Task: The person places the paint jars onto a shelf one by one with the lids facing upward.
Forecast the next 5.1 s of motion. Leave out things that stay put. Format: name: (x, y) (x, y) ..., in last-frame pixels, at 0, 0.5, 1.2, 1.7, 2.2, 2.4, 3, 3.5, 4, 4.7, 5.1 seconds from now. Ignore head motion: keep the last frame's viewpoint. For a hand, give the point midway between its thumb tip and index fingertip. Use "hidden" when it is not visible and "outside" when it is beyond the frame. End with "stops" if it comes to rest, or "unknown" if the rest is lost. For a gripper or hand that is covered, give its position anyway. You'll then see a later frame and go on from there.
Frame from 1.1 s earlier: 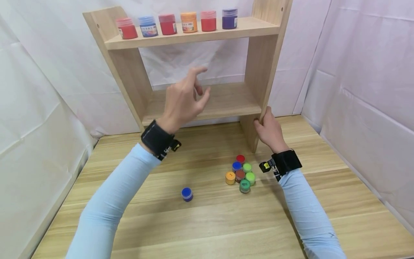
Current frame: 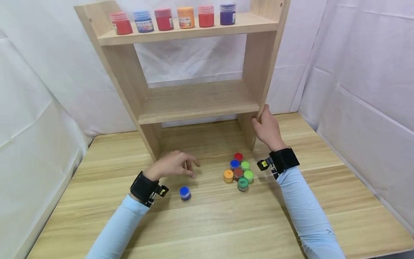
blue paint jar: (185, 194) (185, 193) (188, 190) (195, 181) (197, 179) (198, 178) (202, 174) (208, 157) (216, 132) (233, 89) (246, 46)
left hand: (196, 173) (189, 189) (190, 193) (196, 183) (198, 183) (199, 182) (203, 177) (211, 158) (218, 132) (237, 85) (248, 45)

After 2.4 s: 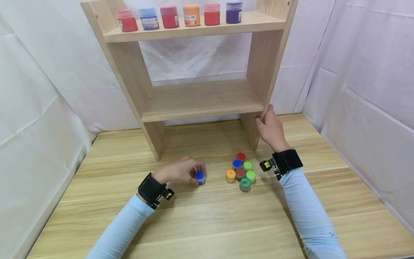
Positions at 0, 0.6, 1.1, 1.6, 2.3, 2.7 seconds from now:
blue paint jar: (200, 178) (204, 173) (210, 156) (219, 132) (238, 88) (252, 45)
left hand: (201, 181) (206, 177) (214, 158) (222, 132) (242, 84) (254, 44)

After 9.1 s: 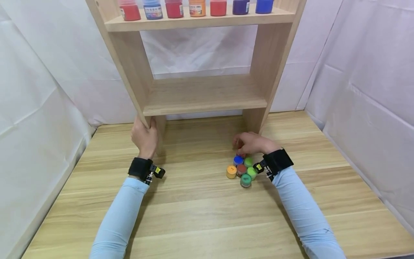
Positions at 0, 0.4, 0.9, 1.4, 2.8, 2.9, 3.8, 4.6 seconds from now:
red paint jar: hidden (240, 150) (240, 149) (241, 150) (246, 124) (248, 121) (254, 98) (252, 94)
right hand: (236, 150) (236, 150) (238, 150) (240, 151) (243, 124) (245, 119) (254, 95) (254, 95)

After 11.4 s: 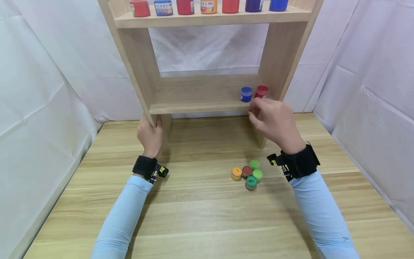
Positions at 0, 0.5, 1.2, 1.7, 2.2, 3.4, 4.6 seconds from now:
light green paint jar: (254, 165) (254, 165) (255, 164) (253, 163) (250, 159) (244, 139) (237, 100)
right hand: (252, 111) (248, 154) (255, 164) (254, 165) (250, 161) (244, 139) (237, 100)

